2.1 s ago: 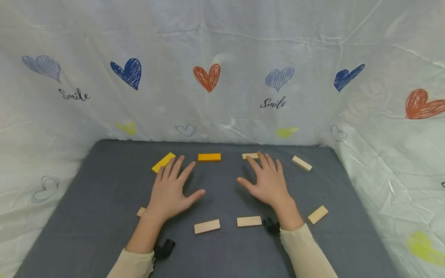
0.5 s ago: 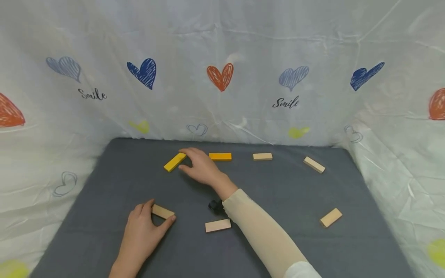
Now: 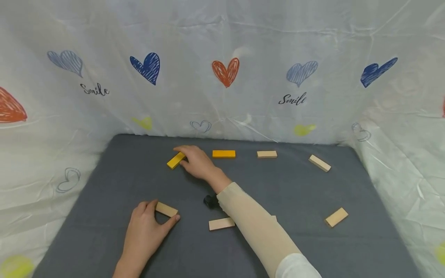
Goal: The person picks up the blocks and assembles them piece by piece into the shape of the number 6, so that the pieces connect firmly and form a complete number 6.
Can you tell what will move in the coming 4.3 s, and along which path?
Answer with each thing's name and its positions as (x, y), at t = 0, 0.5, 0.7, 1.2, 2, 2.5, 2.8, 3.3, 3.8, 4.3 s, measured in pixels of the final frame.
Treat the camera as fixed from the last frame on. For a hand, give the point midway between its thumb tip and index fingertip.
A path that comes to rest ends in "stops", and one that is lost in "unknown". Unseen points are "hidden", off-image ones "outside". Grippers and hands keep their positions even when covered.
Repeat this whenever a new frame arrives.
plain wooden block: (166, 209) (166, 210) (166, 210) (167, 209) (191, 198) (203, 196) (208, 194) stops
yellow block: (177, 159) (177, 159) (177, 162) (181, 163) (194, 169) (210, 171) (217, 171) stops
left hand: (166, 211) (164, 211) (164, 211) (165, 210) (188, 197) (201, 196) (206, 193) stops
right hand: (175, 156) (175, 157) (176, 157) (179, 159) (194, 162) (209, 167) (216, 167) stops

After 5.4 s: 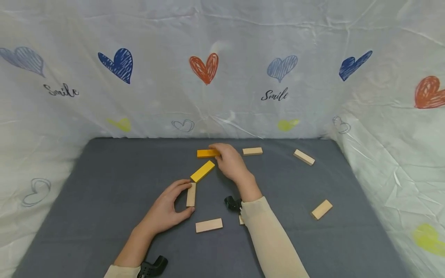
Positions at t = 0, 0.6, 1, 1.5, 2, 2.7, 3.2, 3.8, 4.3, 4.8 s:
orange block: (209, 153) (208, 153) (209, 153) (212, 153) (220, 150) (222, 153) stops
right hand: (211, 152) (212, 153) (213, 152) (216, 150) (223, 147) (225, 149) stops

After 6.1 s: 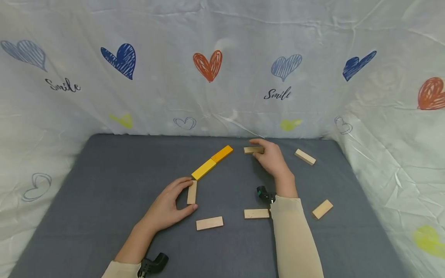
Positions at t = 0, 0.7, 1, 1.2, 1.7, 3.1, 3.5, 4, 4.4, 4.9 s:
plain wooden block: (254, 150) (254, 150) (254, 150) (253, 151) (250, 155) (227, 170) (219, 173) (212, 178) (210, 178) (208, 179)
right hand: (250, 147) (255, 148) (256, 148) (255, 148) (251, 151) (228, 166) (220, 170) (213, 172) (211, 174) (209, 175)

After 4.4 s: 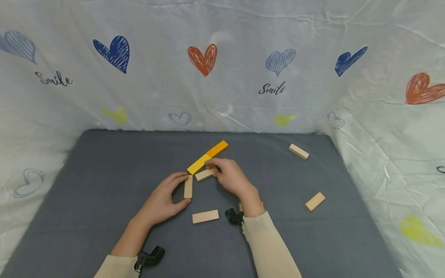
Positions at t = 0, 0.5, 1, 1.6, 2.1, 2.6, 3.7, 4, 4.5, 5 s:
right hand: (207, 169) (205, 170) (205, 170) (206, 173) (206, 171) (210, 161) (242, 144) (247, 145) (254, 147) (263, 145)

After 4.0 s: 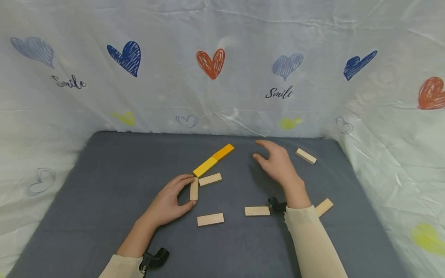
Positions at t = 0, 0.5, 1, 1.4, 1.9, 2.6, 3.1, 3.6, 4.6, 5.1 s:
right hand: (253, 148) (260, 150) (270, 149) (276, 147) (285, 148) (296, 150) (303, 152) (305, 154) stops

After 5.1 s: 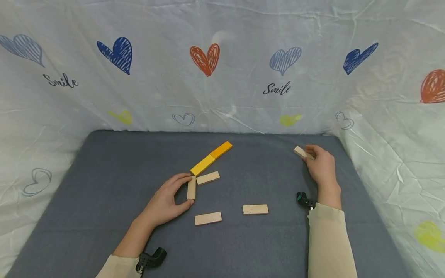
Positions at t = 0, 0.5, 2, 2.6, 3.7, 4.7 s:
plain wooden block: (304, 154) (297, 155) (269, 156) (260, 160) (248, 170) (233, 175)
right hand: (304, 152) (298, 151) (269, 154) (260, 159) (247, 168) (232, 173)

